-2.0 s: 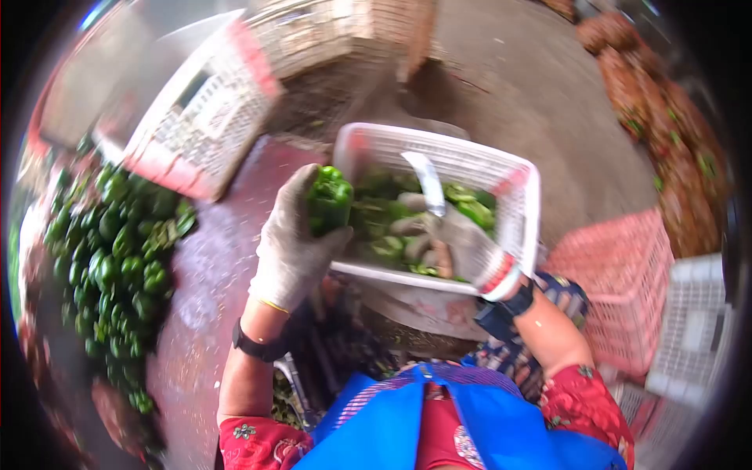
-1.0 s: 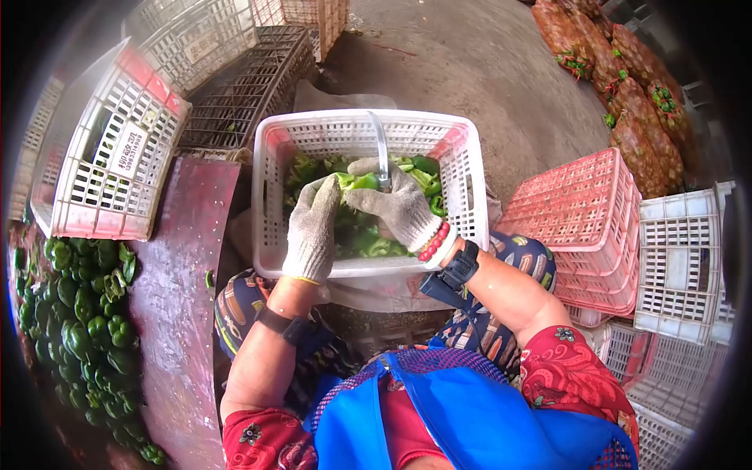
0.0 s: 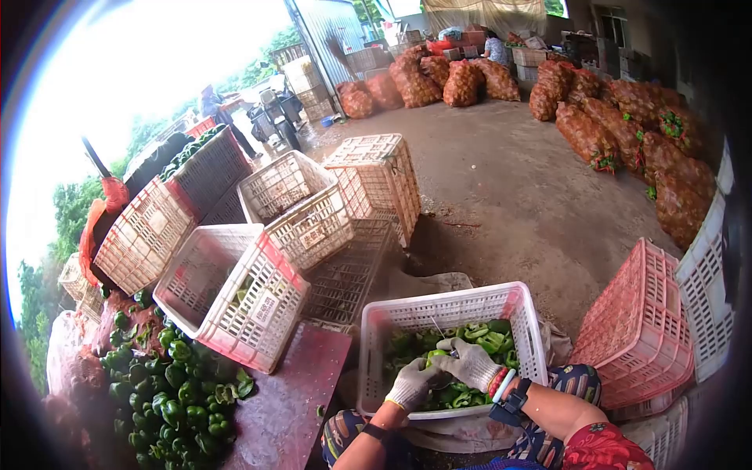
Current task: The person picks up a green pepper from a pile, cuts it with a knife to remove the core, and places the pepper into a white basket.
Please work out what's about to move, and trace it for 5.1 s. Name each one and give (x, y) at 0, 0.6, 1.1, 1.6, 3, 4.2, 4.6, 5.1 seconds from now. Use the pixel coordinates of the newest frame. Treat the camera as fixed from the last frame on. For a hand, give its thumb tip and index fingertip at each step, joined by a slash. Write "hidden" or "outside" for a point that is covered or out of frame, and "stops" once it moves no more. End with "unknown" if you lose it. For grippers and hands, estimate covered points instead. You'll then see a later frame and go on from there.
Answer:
curved knife with wooden handle: (450, 347) (460, 344) (453, 341) (456, 340) (472, 335) (462, 349) (460, 341) (487, 321)
green bell pepper: (438, 356) (432, 351) (429, 352) (432, 352) (303, 464) hidden hidden hidden
broken green pepper pieces: (237, 387) (237, 387) (237, 387) (237, 387) (237, 387) (268, 387) (286, 381) hidden
left hand: (443, 362)/(438, 365) (436, 355)/(440, 352) (436, 361)/(441, 351) (441, 360)/(442, 343) (301, 458)/(304, 457) (275, 387)/(270, 389) (314, 391)/(281, 364) (378, 352)/(400, 364)
right hand: (433, 361)/(443, 345) (441, 346)/(441, 348) (438, 354)/(436, 346) (443, 353)/(438, 343) (455, 342)/(459, 342) (448, 355)/(451, 355) (445, 348)/(449, 351) (472, 316)/(473, 331)

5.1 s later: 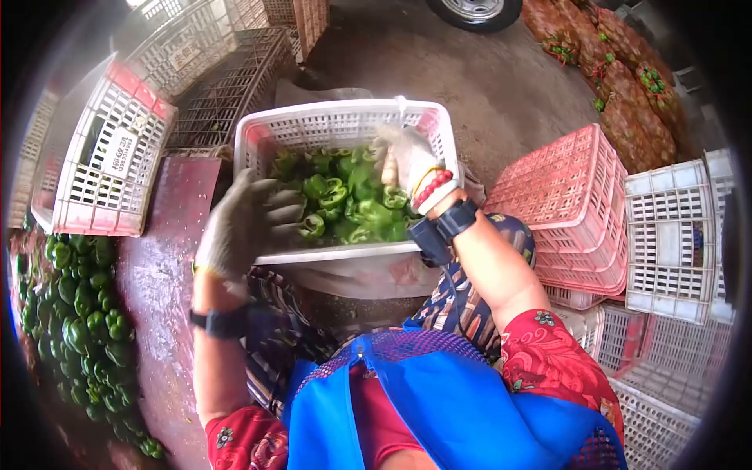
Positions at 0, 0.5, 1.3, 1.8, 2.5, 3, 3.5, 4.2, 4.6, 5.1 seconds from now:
curved knife with wooden handle: (398, 135) (357, 161) (313, 182) (333, 205) (329, 197) (362, 181) (349, 176) (333, 164) (353, 169) (344, 212)
green bell pepper: hidden (94, 328) (159, 239) (293, 187) (293, 183) (249, 174) (314, 199) (295, 168) (312, 179) (304, 186)
left hand: (240, 172)/(273, 187) (107, 316)/(100, 335) (162, 243)/(168, 226) (304, 199)/(297, 184) (306, 200)/(294, 181) (256, 183)/(264, 175) (318, 224)/(324, 185) (291, 175)/(273, 143) (318, 196)/(300, 175) (294, 180)/(299, 178)
right hand: (378, 126)/(378, 146) (349, 154)/(346, 162) (296, 210)/(294, 193) (330, 210)/(324, 154) (336, 206)/(332, 146) (341, 199)/(336, 177) (329, 207)/(317, 185) (329, 157)/(316, 174) (322, 181)/(325, 165) (328, 171)/(320, 208)

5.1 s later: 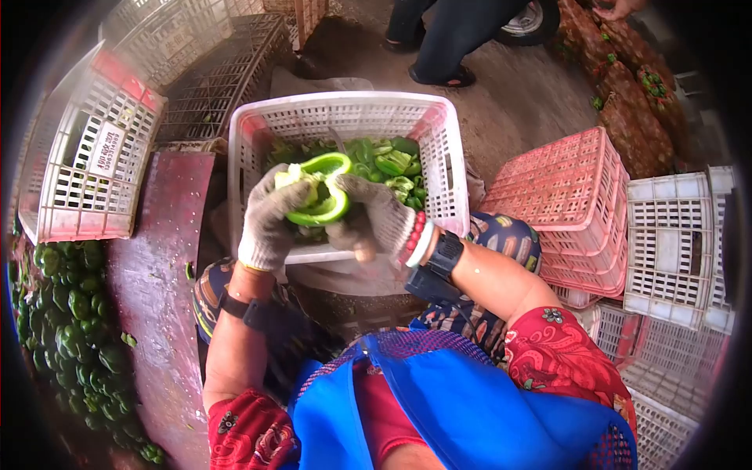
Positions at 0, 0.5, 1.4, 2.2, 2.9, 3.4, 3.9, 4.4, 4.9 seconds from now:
curved knife with wooden handle: (357, 217) (369, 180) (358, 162) (359, 173) (357, 176) (345, 174) (342, 171) (354, 168) (349, 161)
green bell pepper: (315, 189) (330, 205) (326, 176) (338, 193) (336, 214) (325, 199) (333, 216) (348, 197) (324, 205)
left hand: (304, 182)/(307, 179) (302, 162)/(327, 182) (334, 178)/(319, 171) (350, 205)/(349, 187) (338, 236)/(324, 218) (329, 205)/(323, 196) (336, 223)/(335, 206) (334, 188)/(337, 176) (271, 214)/(284, 217)
right hand: (340, 172)/(329, 212) (346, 192)/(345, 197) (339, 166)/(331, 173) (350, 182)/(348, 182) (344, 192)/(350, 193) (325, 194)/(332, 197) (337, 190)/(334, 198) (342, 177)/(337, 187) (343, 174)/(343, 190)

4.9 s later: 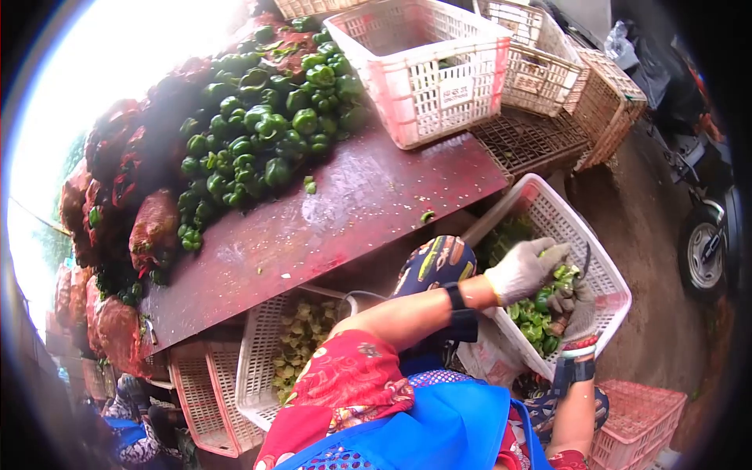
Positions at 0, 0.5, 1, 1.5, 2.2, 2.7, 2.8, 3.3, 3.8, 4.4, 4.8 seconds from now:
curved knife with wooden handle: (583, 273) (570, 304) (449, 166) (384, 164) (386, 167) (385, 165) (387, 166) (388, 166) (387, 164) (387, 162) (393, 166)
green bell pepper: hidden hidden hidden hidden hidden hidden hidden hidden hidden (228, 159) (248, 163)
large green bell pepper: hidden hidden hidden hidden hidden hidden hidden hidden (271, 200) (270, 239) (270, 239)
green bell pepper with stem: hidden hidden (316, 135) (367, 137) stops
wrinkled green bell pepper: hidden hidden hidden (270, 140) (270, 140) (270, 140) (295, 146) (357, 162) stops
large lobed green bell pepper: hidden (263, 124) (263, 124) (263, 124) (263, 124) (263, 124) (267, 134) (280, 151) (286, 164) stops
smooth green bell pepper: hidden hidden hidden (241, 145) (241, 145) (241, 145) (264, 156) (300, 194) stops
left hand: (561, 253)/(553, 262) (272, 145)/(253, 146) (323, 144)/(299, 125) (232, 145)/(217, 150) (257, 145)/(238, 148) (268, 153)/(261, 155) (278, 149)/(274, 154) (262, 131)/(246, 128) (264, 144)/(259, 141) (236, 164)/(230, 158) (236, 169)/(247, 161)
right hand: (574, 275)/(565, 283) (569, 287)/(563, 297) (434, 166)/(439, 166) (364, 162)/(374, 170) (372, 164)/(378, 164) (366, 162)/(377, 165) (368, 162)/(379, 165) (368, 162)/(384, 163) (371, 162)/(381, 166) (372, 159)/(382, 164) (385, 164)/(385, 173)

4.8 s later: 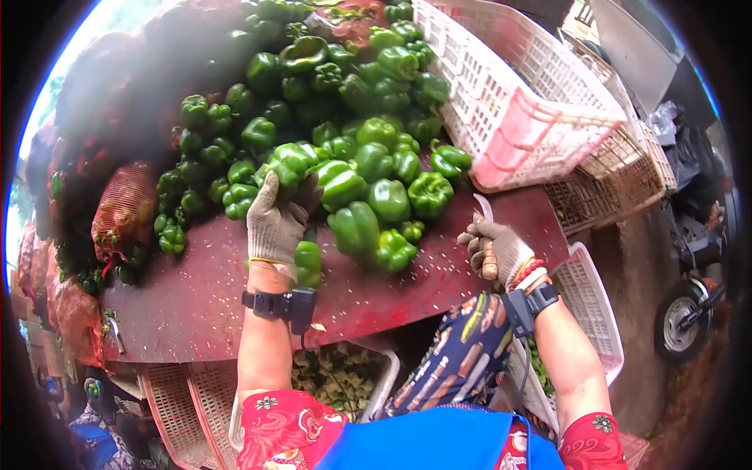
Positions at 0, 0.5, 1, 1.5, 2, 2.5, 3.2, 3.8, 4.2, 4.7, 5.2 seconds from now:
curved knife with wooden handle: (488, 223) (575, 297) (610, 364) (579, 383) (591, 383) (595, 356) (582, 372) (586, 368) (610, 368) (591, 371) (587, 372)
green bell pepper: (290, 167) (546, 294) (594, 360) (571, 380) (584, 367) hidden hidden hidden hidden hidden hidden
large green bell pepper: (305, 263) (305, 263) (305, 263) (305, 263) (305, 263) (305, 263) (305, 263) (551, 343) (593, 360) (588, 353) (584, 357)
left hand: (270, 174)/(286, 162) (530, 272)/(544, 295) (585, 362)/(580, 341) (566, 383)/(566, 372) (602, 341)/(601, 339) (612, 340)/(603, 333) (293, 316)/(261, 307) (557, 363)/(552, 309) (596, 373)/(593, 361) (599, 357)/(589, 356) (599, 362)/(589, 356)
right hand: (478, 217)/(474, 228) (551, 315)/(556, 276) (602, 365)/(590, 357) (570, 388)/(567, 376) (592, 374)/(574, 380) (592, 355)/(586, 356) (579, 367)/(575, 367) (588, 371)/(568, 364) (607, 374)/(606, 349) (590, 374)/(608, 349) (581, 377)/(604, 352)

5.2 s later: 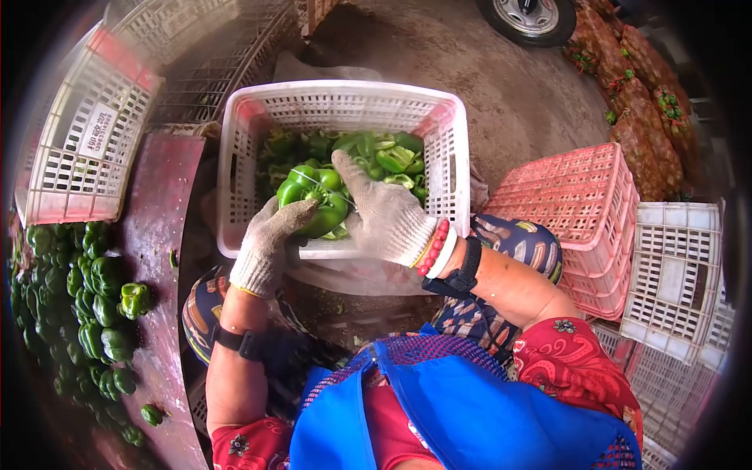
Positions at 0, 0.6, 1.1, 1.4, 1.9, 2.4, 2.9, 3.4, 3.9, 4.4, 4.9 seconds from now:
curved knife with wooden handle: (348, 202) (371, 173) (388, 160) (369, 179) (346, 190) (349, 199) (377, 249) (359, 189) (336, 179) (348, 177) (356, 186)
large green bell pepper: (313, 199) (306, 196) (309, 199) (330, 185) (303, 184) (317, 210) (321, 209) (330, 208) hidden hidden hidden
light green bell pepper: (134, 300) (134, 300) (134, 300) (134, 300) (134, 300) (134, 300) (134, 300) (134, 300) (139, 269) (304, 200) (318, 213)
left hand: (309, 199)/(313, 192) (294, 200)/(304, 202) (314, 197)/(313, 202) (323, 205)/(325, 172) (297, 183)/(305, 180) (319, 202)/(311, 199) (324, 221)/(313, 208) (178, 364)/(174, 362) (138, 270)/(137, 263) (315, 219)/(285, 187) (326, 214)/(314, 198)
right hand: (347, 215)/(344, 153) (351, 193)/(356, 182) (357, 165)/(364, 146) (363, 160)/(343, 178) (309, 217)/(327, 170) (324, 224)/(320, 203) (341, 207)/(331, 232) (343, 212)/(356, 206) (320, 185)/(313, 194) (315, 221)/(310, 168) (331, 219)/(321, 190)

